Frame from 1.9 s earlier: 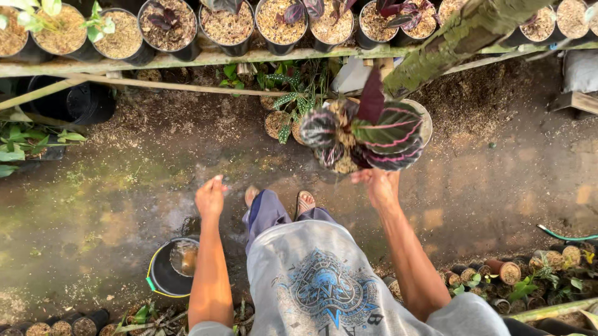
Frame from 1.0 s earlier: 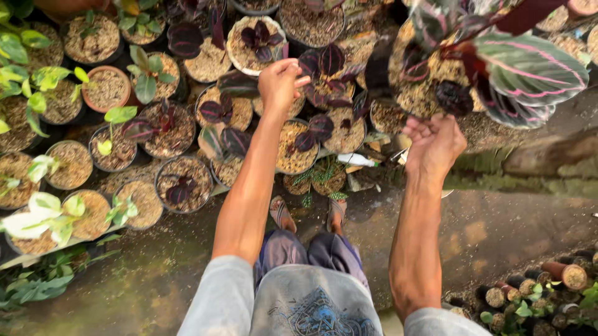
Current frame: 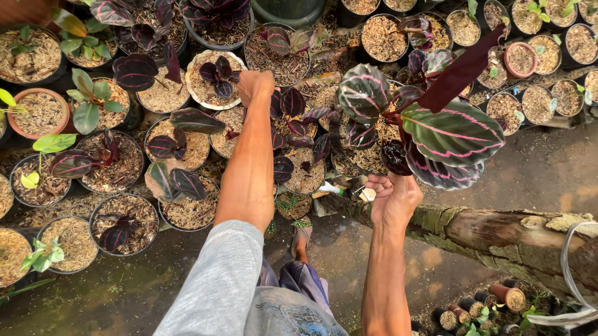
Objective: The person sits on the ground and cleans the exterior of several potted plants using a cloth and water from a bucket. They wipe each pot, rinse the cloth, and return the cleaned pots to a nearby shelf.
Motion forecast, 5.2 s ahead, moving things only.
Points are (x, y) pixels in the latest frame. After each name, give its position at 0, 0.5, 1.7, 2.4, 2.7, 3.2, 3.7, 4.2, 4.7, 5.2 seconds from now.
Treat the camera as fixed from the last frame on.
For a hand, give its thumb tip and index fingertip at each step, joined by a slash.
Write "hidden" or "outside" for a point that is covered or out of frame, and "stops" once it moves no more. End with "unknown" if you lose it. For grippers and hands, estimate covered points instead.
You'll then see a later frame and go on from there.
black pot with large pink-striped calathea: (383, 138) (391, 103) (334, 46) (335, 44) (332, 43) (323, 36) hidden hidden hidden hidden
black pot with small pink-striped calathea: (278, 54) (286, 42) (109, 187) (114, 200) (108, 203) (86, 225) outside outside outside outside
left hand: (265, 75)/(266, 82) (267, 53)/(269, 68) (88, 246)/(94, 242) (98, 256)/(97, 254) (96, 261)/(95, 261) (85, 288)/(79, 295) outside outside outside outside
right hand: (399, 170)/(392, 169) (408, 136)/(398, 141) (321, 67)/(316, 64) (320, 64)/(317, 68) (323, 63)/(318, 67) (302, 75)/(299, 68) (151, 311)/(142, 273) outside outside outside

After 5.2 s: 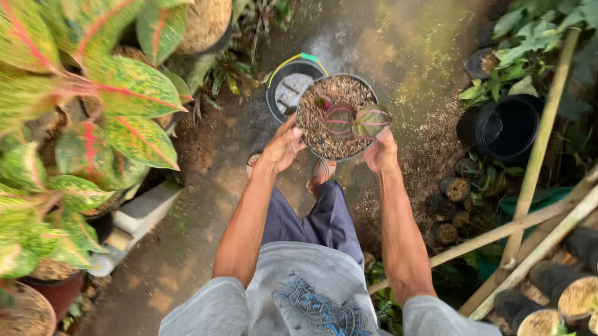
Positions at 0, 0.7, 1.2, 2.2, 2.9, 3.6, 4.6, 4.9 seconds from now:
black pot with small pink-striped calathea: (337, 118) (291, 77) (290, 79) (284, 78) (284, 82) (293, 85) (292, 84) (301, 90)
grey cloth: (292, 91) hidden hidden (300, 104) (304, 84) (315, 79) (309, 94) (308, 96)
left hand: (298, 133)/(303, 110) (272, 91)/(274, 79) (270, 92)/(273, 80) (275, 96)/(276, 85) (278, 99)/(285, 90) (286, 104)/(285, 91) stops
right hand: (380, 133)/(367, 113) (300, 106)/(300, 101) (287, 91)/(289, 79) (302, 106)/(306, 97) (306, 88)/(303, 76) (319, 79)/(312, 70) (311, 94)/(310, 84) (326, 79)/(315, 73)

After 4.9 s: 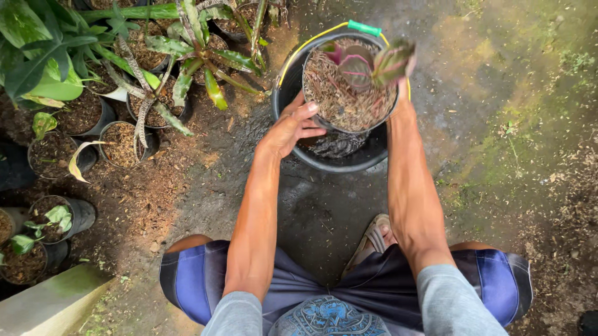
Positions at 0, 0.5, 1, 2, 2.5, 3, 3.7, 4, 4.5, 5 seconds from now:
black pot with small pink-striped calathea: (349, 84) (353, 72) (332, 53) (317, 53) (304, 47) (333, 70) (343, 71) (336, 59) (348, 73) (358, 74)
grey cloth: (368, 91) (366, 95) (364, 99) (376, 98) (381, 98) (381, 46) (390, 57) (376, 93) (360, 115) (344, 136)
left hand: (314, 104)/(308, 86) (329, 103)/(307, 80) (318, 88)/(313, 82) (294, 92)/(303, 86) (291, 86)/(301, 82) (318, 108)/(301, 88) (318, 93)/(322, 84) (316, 88)/(327, 81) (317, 108)/(322, 88) (312, 89)/(309, 83)
right hand: (407, 60)/(379, 51) (410, 75)/(390, 66) (361, 105)/(372, 81) (309, 123)/(316, 115) (394, 88)/(376, 83) (415, 51)/(371, 35) (411, 62)/(379, 43) (340, 115)/(371, 92) (417, 59)/(375, 46) (412, 48)/(364, 38)

